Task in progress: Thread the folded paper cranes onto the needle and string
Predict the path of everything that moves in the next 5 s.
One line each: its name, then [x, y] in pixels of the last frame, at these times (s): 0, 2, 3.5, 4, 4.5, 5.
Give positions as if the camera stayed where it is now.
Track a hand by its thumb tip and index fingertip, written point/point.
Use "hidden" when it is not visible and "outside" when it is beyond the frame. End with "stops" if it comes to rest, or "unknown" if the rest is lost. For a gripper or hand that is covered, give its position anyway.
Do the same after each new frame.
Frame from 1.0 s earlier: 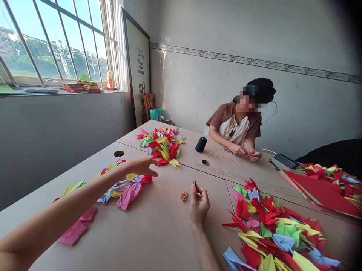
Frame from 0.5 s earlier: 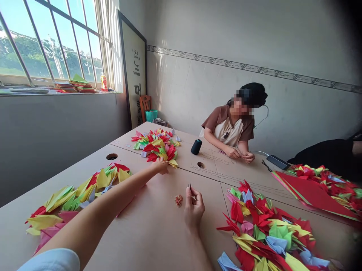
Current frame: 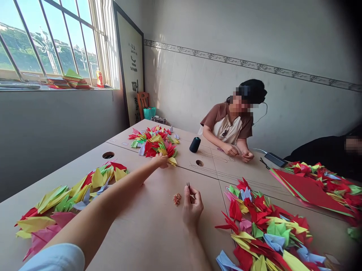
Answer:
red paper crane: hidden [167, 192] [169, 186] [169, 189] [171, 189] [170, 186]
small dark pointed metal tool: [189, 190] hidden [180, 195] stops

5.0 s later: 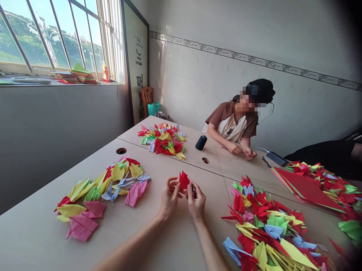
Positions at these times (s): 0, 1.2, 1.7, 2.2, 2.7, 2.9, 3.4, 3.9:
red paper crane: [183, 181] [188, 181] [187, 181] [186, 184] [188, 186] [188, 186] [186, 186] [183, 182]
left hand: [181, 184]/[179, 180] [186, 183]/[188, 177] [185, 181]/[187, 178] [186, 181]/[187, 180] [188, 181]/[188, 183] [188, 181]/[188, 184] [187, 181]/[187, 185] [184, 178]/[184, 183]
right hand: [189, 187]/[188, 180] [191, 184]/[191, 181] [190, 185]/[188, 182] [190, 186]/[188, 183] [192, 185]/[190, 186] [192, 185]/[191, 186] [191, 184]/[189, 186] [188, 185]/[187, 191]

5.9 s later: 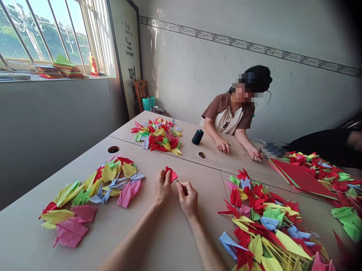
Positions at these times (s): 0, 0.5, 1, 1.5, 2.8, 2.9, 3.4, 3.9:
red paper crane: [171, 175] [177, 178] [178, 178] [172, 173] [175, 172] [175, 172] [182, 174] [184, 177]
small dark pointed metal tool: [182, 187] [187, 187] [185, 187] [184, 186] [184, 186] [184, 186] [193, 185] [191, 184]
left hand: [172, 170]/[171, 176] [176, 176]/[177, 179] [180, 177]/[179, 185] [176, 175]/[177, 174] [175, 174]/[176, 177] [175, 174]/[176, 176] [182, 179]/[182, 178] [185, 181]/[186, 181]
right hand: [179, 185]/[178, 186] [182, 184]/[182, 183] [181, 185]/[181, 180] [180, 184]/[182, 178] [180, 184]/[178, 183] [180, 184]/[178, 184] [188, 181]/[191, 176] [187, 181]/[186, 180]

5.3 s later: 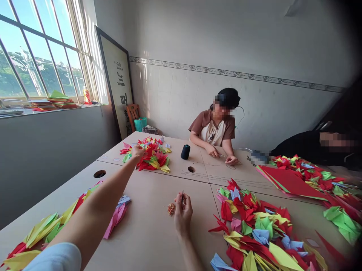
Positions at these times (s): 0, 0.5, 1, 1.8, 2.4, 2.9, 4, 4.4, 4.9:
red paper crane: [110, 184] [110, 184] [125, 189] [155, 197] [176, 194] [175, 195] [166, 194] stops
small dark pointed metal tool: [183, 199] [183, 200] [182, 201] [181, 202] [185, 201] [185, 202] [177, 203] stops

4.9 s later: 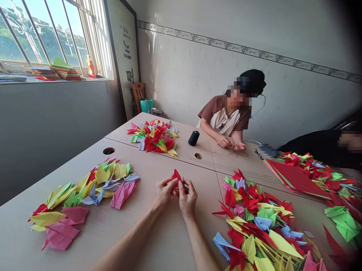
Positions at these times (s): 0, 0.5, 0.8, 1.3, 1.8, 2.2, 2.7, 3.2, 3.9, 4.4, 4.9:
red paper crane: [176, 177] [176, 180] [175, 181] [174, 181] [173, 182] [172, 183] [176, 179] [169, 173] stops
small dark pointed metal tool: [185, 187] [185, 187] [184, 187] [184, 186] [183, 186] [182, 187] [187, 185] [183, 184] [177, 187] stops
left hand: [177, 179]/[180, 183] [178, 180]/[179, 183] [177, 180]/[176, 185] [177, 179]/[175, 184] [177, 179]/[175, 184] [175, 178]/[174, 183] [178, 180]/[177, 188] [170, 174]/[169, 179] stops
right hand: [181, 183]/[179, 182] [182, 183]/[179, 183] [181, 183]/[178, 184] [180, 182]/[178, 184] [179, 183]/[177, 187] [177, 184]/[175, 188] [182, 182]/[180, 186] [179, 183]/[178, 180] [174, 185]/[172, 183] stops

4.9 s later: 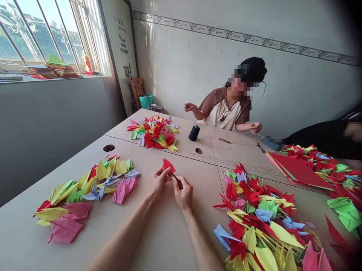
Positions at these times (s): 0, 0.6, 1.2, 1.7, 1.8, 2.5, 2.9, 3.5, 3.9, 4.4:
red paper crane: [169, 167] [168, 167] [175, 172] [175, 173] [175, 173] [178, 175] [178, 174] [171, 168] [173, 168] [177, 171]
small dark pointed metal tool: [178, 182] [178, 182] [185, 181] [184, 180] [185, 180] [186, 180] [187, 180] [181, 182] stops
left hand: [170, 169]/[170, 172] [170, 169]/[170, 172] [176, 174]/[177, 178] [170, 168]/[176, 177] [170, 168]/[176, 177] [176, 176]/[171, 173] [178, 176]/[180, 174] [172, 172]/[173, 168] [173, 174]/[174, 169] [174, 175]/[178, 171]
right hand: [175, 179]/[172, 178] [175, 179]/[172, 178] [179, 177]/[178, 179] [180, 178]/[178, 179] [180, 177]/[178, 179] [181, 178]/[179, 174] [181, 177]/[180, 174] [177, 179]/[177, 176] stops

